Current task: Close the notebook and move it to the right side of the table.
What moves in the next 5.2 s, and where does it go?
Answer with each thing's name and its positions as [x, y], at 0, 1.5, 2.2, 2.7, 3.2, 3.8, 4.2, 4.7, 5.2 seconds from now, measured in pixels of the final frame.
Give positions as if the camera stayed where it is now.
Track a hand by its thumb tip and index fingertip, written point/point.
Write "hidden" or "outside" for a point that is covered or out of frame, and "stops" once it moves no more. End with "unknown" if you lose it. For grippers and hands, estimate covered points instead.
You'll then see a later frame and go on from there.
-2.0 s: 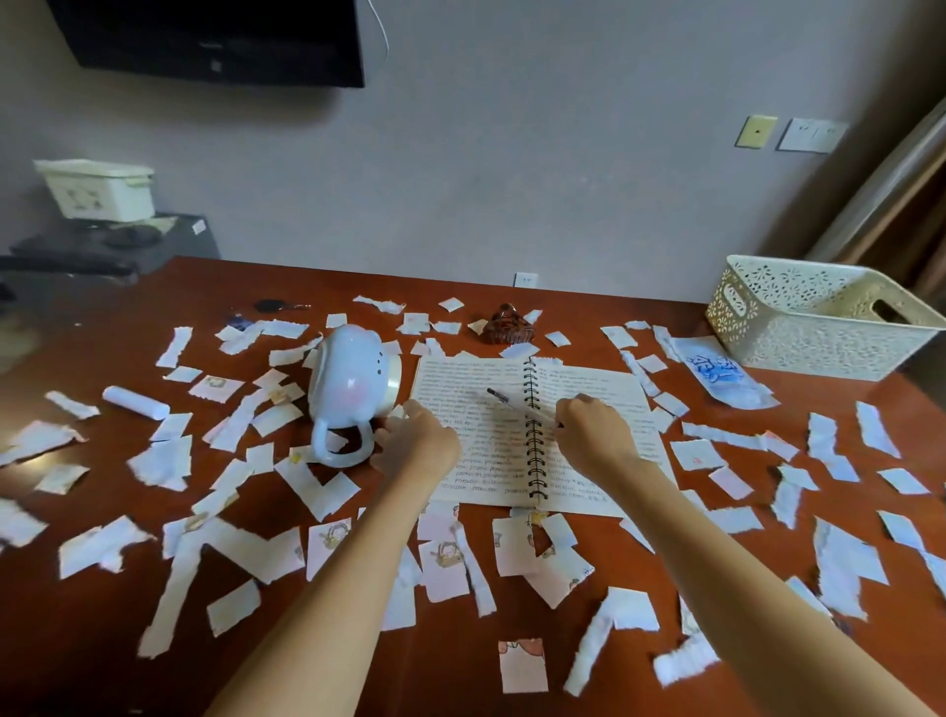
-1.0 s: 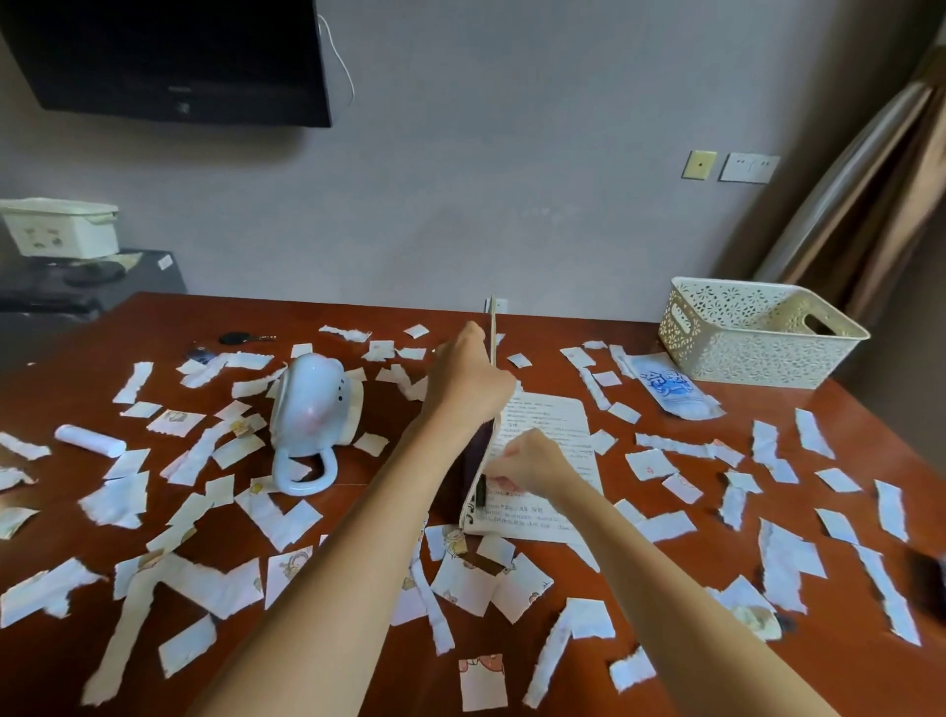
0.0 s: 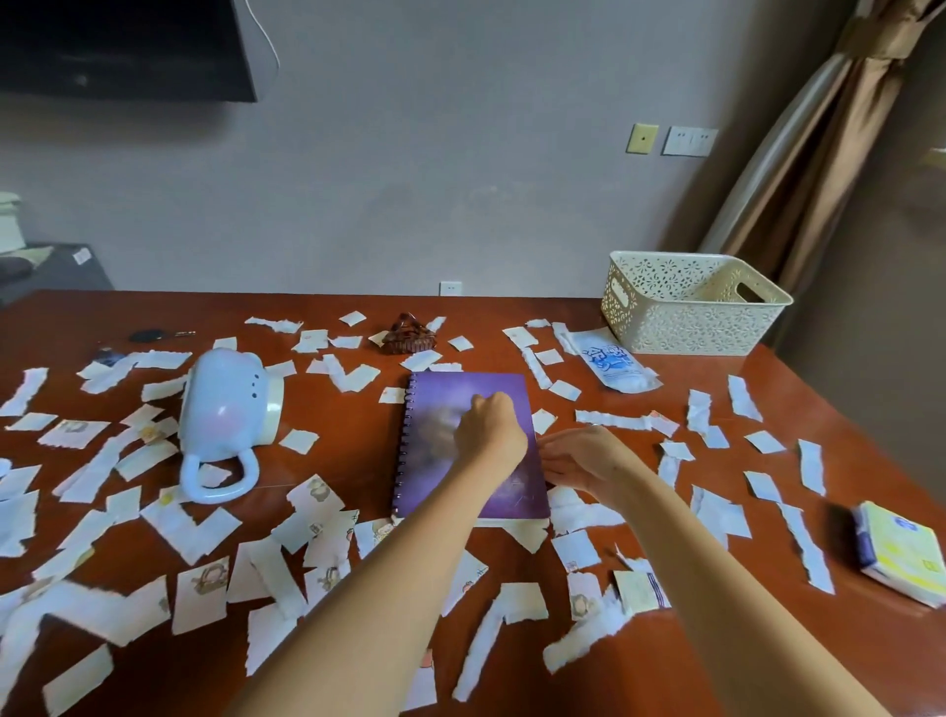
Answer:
purple spiral notebook: [467, 445] [426, 413] [716, 422] [848, 422] [873, 446] [816, 437] [801, 436] [808, 441] [815, 440]
left hand: [497, 430]/[496, 417] [395, 421]/[393, 412] [682, 439]/[682, 424] [775, 419]/[806, 423] [823, 459]/[785, 435] [735, 416]/[718, 413] [725, 413]/[732, 418] [737, 429]/[741, 428] [735, 425]/[741, 429]
right hand: [550, 450]/[535, 449] [490, 425]/[486, 432] [768, 434]/[787, 438] [900, 439]/[887, 424] [940, 467]/[921, 451] [871, 443]/[865, 433] [873, 444]/[863, 437] [881, 453]/[860, 441] [887, 457]/[872, 452]

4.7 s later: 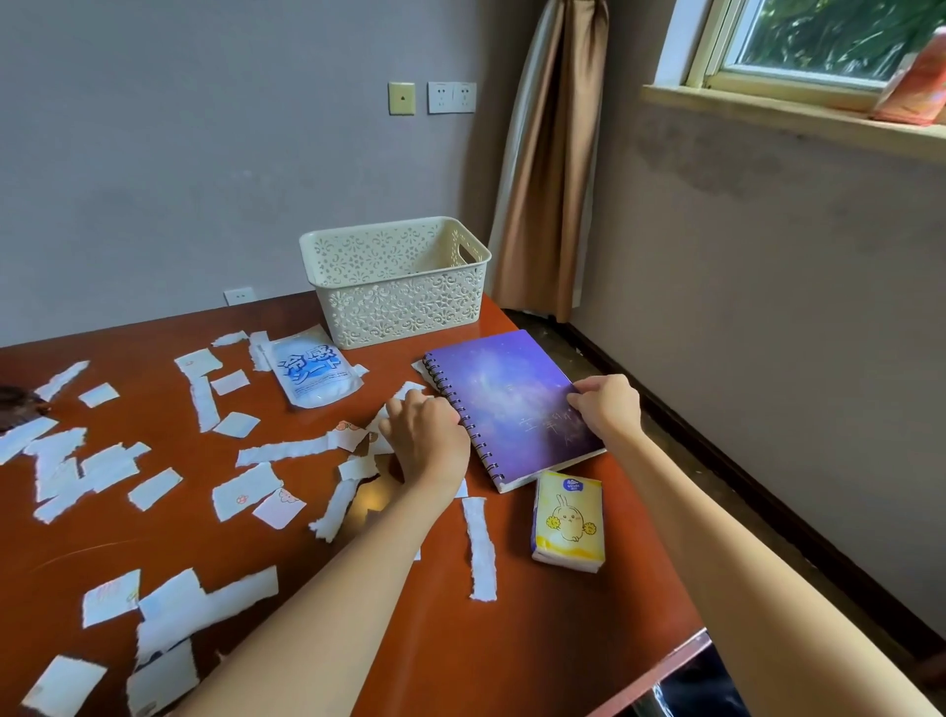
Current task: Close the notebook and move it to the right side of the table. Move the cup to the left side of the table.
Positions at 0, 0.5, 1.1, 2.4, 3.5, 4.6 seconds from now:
purple spiral notebook: [513, 407] [510, 407] [482, 442] hidden hidden hidden
left hand: [437, 417]/[450, 411] [428, 414]/[447, 412] outside outside outside outside
right hand: [581, 398]/[569, 390] [580, 404]/[575, 400] [149, 404]/[143, 398] outside outside outside

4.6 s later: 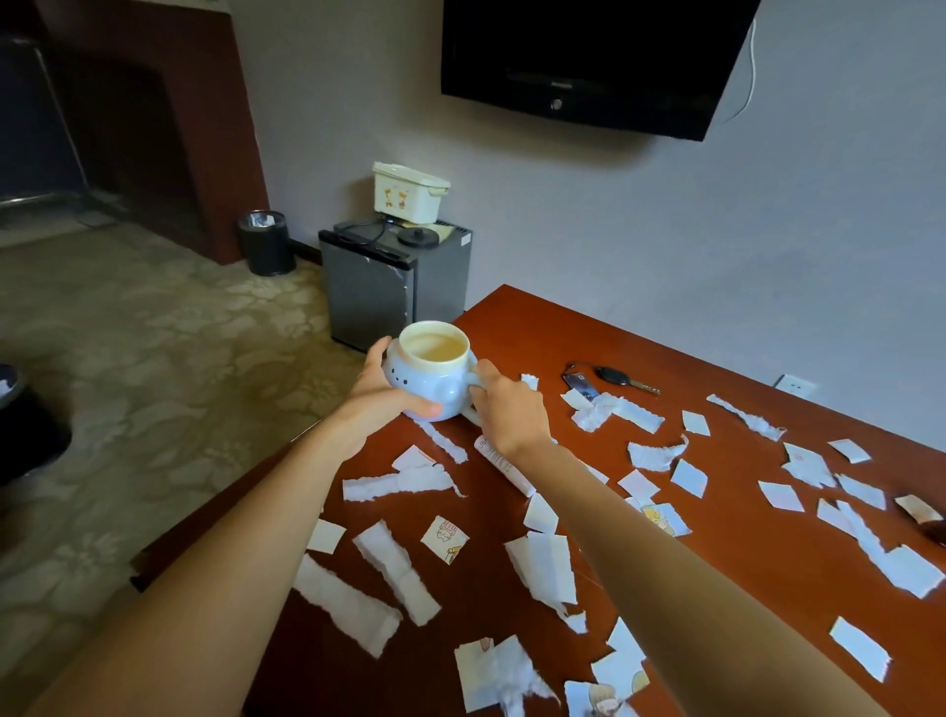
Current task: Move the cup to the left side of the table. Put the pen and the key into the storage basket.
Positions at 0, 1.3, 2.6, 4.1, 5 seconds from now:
white pen-like tube: [504, 466] [576, 432] [754, 428] outside outside
black key with fob: [608, 378] [608, 378] [897, 454] outside outside
left hand: [440, 409]/[395, 337] [577, 412]/[566, 431] [766, 397]/[730, 404] outside outside
right hand: [476, 389]/[473, 356] [587, 448]/[587, 465] [886, 397]/[870, 405] outside outside

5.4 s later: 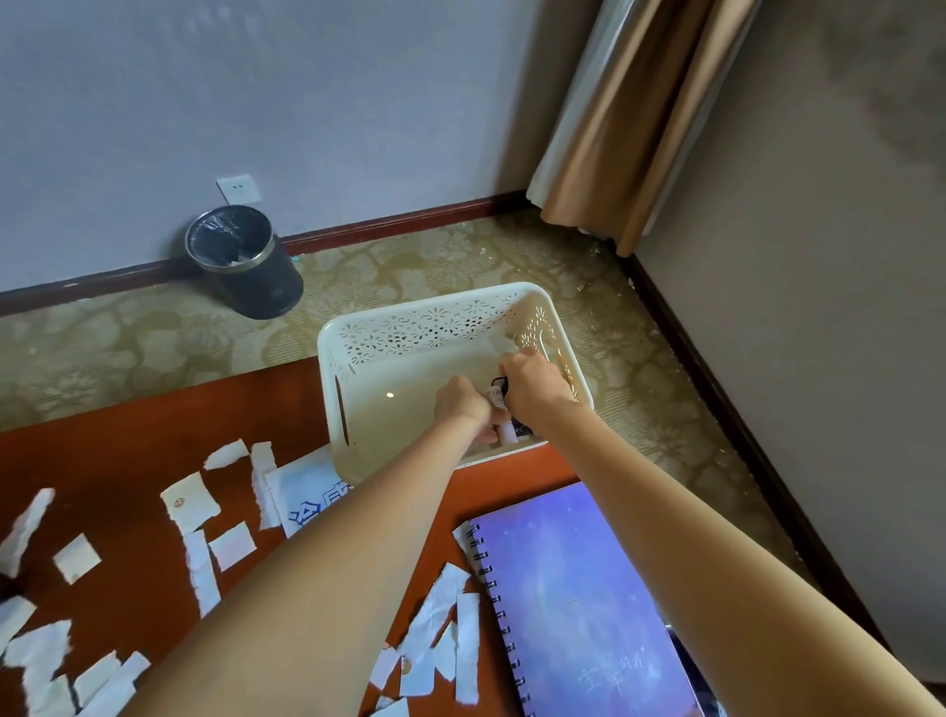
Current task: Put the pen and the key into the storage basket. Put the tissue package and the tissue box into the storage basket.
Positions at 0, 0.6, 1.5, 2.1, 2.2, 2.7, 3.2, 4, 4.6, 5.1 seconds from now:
black key with fob: [516, 412] [517, 403] [520, 388] stops
blue and white tissue package: [310, 492] [310, 492] [310, 492] [312, 527] [293, 541] outside outside [358, 479] [419, 376] [412, 394]
small yellow tissue pack: outside outside outside outside outside outside outside [486, 457] [484, 364] [467, 368]
left hand: [487, 421]/[484, 407] [468, 397]/[477, 401] outside/[232, 696] [275, 564]/[280, 557] [263, 560]/[267, 553] outside outside [330, 498]/[320, 464] [380, 380]/[386, 367] [391, 415]/[386, 405]
right hand: [524, 384]/[510, 372] [521, 372]/[512, 370] [347, 666]/[364, 624] [337, 561]/[348, 559] [328, 581]/[345, 585] outside outside [459, 489]/[496, 493] [448, 351]/[481, 377] [447, 376]/[478, 394]

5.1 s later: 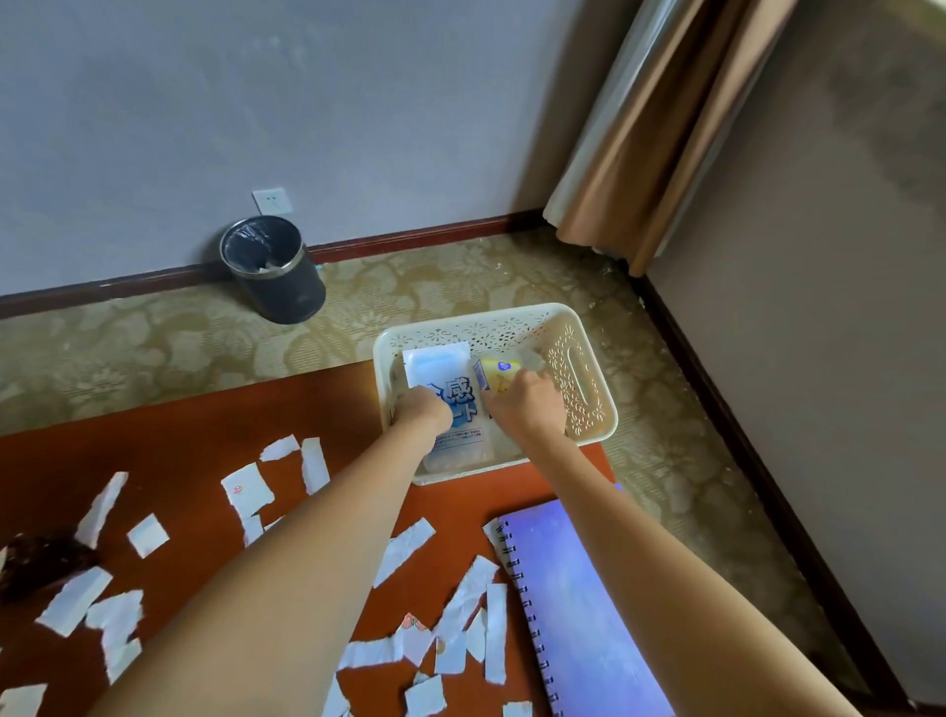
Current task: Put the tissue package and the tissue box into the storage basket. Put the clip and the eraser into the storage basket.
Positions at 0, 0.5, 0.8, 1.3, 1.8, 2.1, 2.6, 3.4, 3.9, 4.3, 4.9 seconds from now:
blue and white tissue package: [448, 399] [437, 398] [439, 402] [441, 406] [432, 411] stops
small yellow tissue pack: [501, 377] [486, 410] [494, 420] stops
small pale tube with black cap: outside outside outside outside outside outside outside outside outside [88, 657] [99, 553]
left hand: [430, 418]/[423, 409] [432, 419]/[440, 377] [429, 429]/[440, 395] [437, 431]/[441, 403] [220, 563]/[205, 479] outside outside outside outside [108, 686]/[137, 678] [22, 554]/[15, 538]
right hand: [482, 384]/[509, 401] [470, 424]/[504, 402] [472, 438]/[510, 411] [497, 428]/[506, 414] [363, 547]/[363, 497] outside outside outside [195, 675]/[227, 658] [86, 635]/[113, 662] [91, 545]/[95, 566]

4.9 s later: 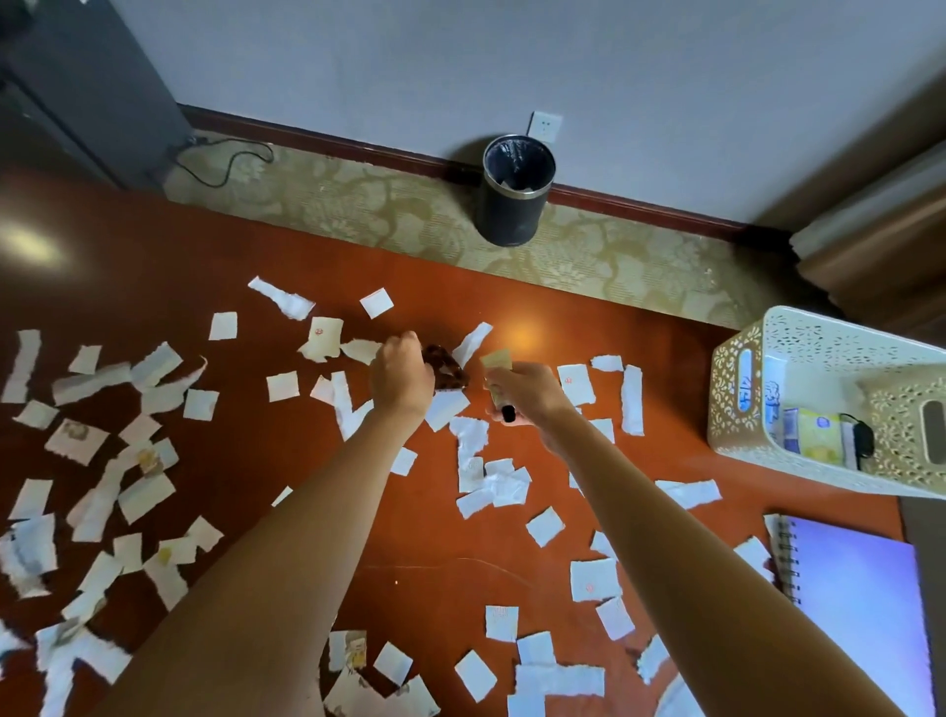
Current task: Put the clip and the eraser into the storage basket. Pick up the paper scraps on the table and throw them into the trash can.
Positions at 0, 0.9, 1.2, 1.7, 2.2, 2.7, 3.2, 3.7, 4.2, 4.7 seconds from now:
brown hair claw clip: [440, 368] [806, 379] [848, 374] [804, 390] stops
small pale tube with black cap: [500, 383] [890, 424] [928, 412] [864, 401] [859, 402] [838, 392] [839, 395] [837, 396] [837, 396] hidden
left hand: [423, 355]/[411, 339] [811, 364]/[792, 326] [843, 370]/[833, 355] [804, 384]/[798, 366] [785, 377]/[786, 353] [790, 380]/[797, 364] [788, 384]/[792, 367] [816, 379]/[817, 362] [680, 383]/[688, 359] [317, 613]/[323, 580]
right hand: [489, 374]/[490, 391] [872, 409]/[885, 422] [923, 410]/[917, 403] [864, 404]/[857, 404] [858, 398]/[863, 404] [867, 406]/[847, 397] [886, 417]/[869, 410] [903, 408]/[887, 408] [774, 432]/[745, 416] [413, 647]/[407, 609]

